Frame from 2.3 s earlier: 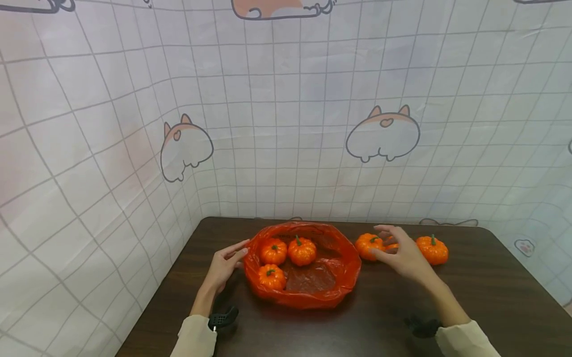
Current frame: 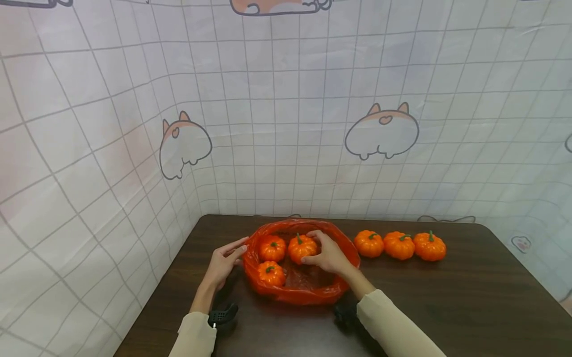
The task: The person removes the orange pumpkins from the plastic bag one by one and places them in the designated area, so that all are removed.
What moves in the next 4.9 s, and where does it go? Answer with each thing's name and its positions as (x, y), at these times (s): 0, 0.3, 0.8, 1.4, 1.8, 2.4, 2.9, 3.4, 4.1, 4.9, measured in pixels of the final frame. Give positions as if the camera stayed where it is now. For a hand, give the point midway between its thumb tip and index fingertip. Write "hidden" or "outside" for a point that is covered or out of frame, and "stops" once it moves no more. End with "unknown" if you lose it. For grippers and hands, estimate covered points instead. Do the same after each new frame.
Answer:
small orange pumpkin: (303, 249) (306, 251) (310, 255) (322, 259) (330, 261) (346, 262) (361, 264) (374, 267) (387, 265) (392, 265)
right hand: (303, 244) (305, 246) (310, 250) (322, 255) (329, 257) (345, 256) (360, 260) (373, 260) (385, 260) (389, 261)

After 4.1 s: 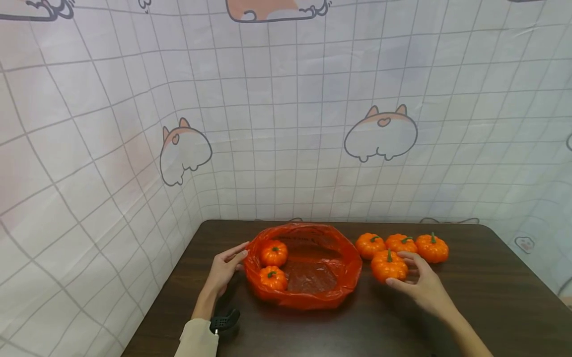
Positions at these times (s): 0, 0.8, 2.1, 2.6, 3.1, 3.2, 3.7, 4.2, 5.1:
right hand: (387, 262) (391, 263) (389, 262) (391, 261) (373, 240) (360, 240) (304, 260) (282, 270) (276, 274)

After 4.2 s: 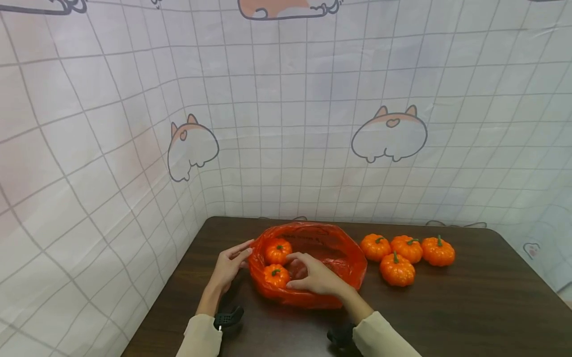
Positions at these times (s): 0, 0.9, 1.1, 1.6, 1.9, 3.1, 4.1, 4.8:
small orange pumpkin: (276, 277) (277, 276) (278, 276) (285, 272) (290, 269) (315, 260) (339, 258) (360, 258)
right hand: (285, 268) (279, 272) (281, 272) (289, 266) (294, 263) (318, 255) (341, 254) (362, 252)

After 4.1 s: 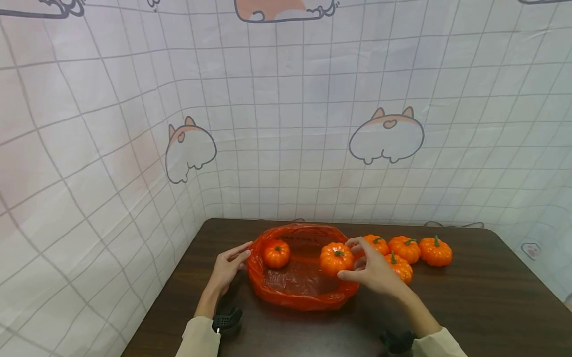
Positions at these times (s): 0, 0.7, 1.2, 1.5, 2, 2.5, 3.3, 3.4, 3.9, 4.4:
small orange pumpkin: (337, 260) (358, 259) (378, 259) (392, 259) (410, 260) (422, 263) (433, 268) (433, 269) (432, 273) (431, 274)
right hand: (339, 255) (360, 254) (379, 255) (392, 253) (410, 254) (422, 258) (434, 262) (434, 263) stops

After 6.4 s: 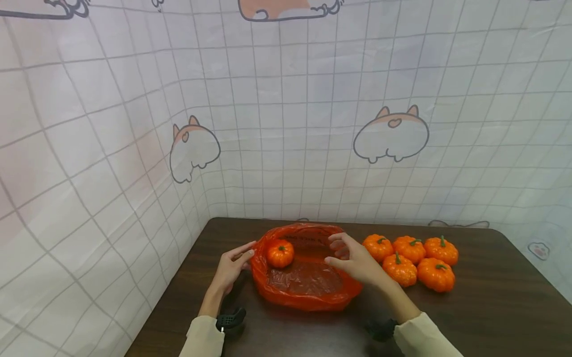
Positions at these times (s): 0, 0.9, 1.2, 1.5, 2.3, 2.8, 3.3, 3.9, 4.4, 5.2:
small orange pumpkin: (281, 254) (281, 254) (281, 254) (280, 253) (282, 253) (289, 254) (295, 254) (304, 253) (316, 253) (338, 258)
right hand: (325, 247) (290, 248) (285, 249) (284, 249) (285, 250) (292, 250) (297, 250) (307, 250) (320, 249) (342, 255)

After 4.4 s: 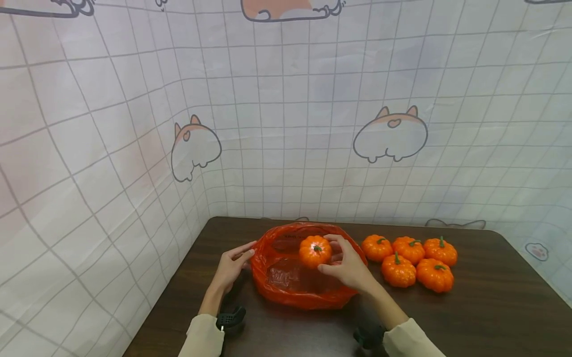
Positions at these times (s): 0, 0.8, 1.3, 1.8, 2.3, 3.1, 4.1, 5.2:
small orange pumpkin: (316, 252) (338, 257) (358, 267) (374, 277) (392, 285) (420, 298) (428, 301) (426, 300)
right hand: (319, 248) (342, 254) (360, 262) (377, 271) (395, 280) (423, 293) (431, 295) (429, 294)

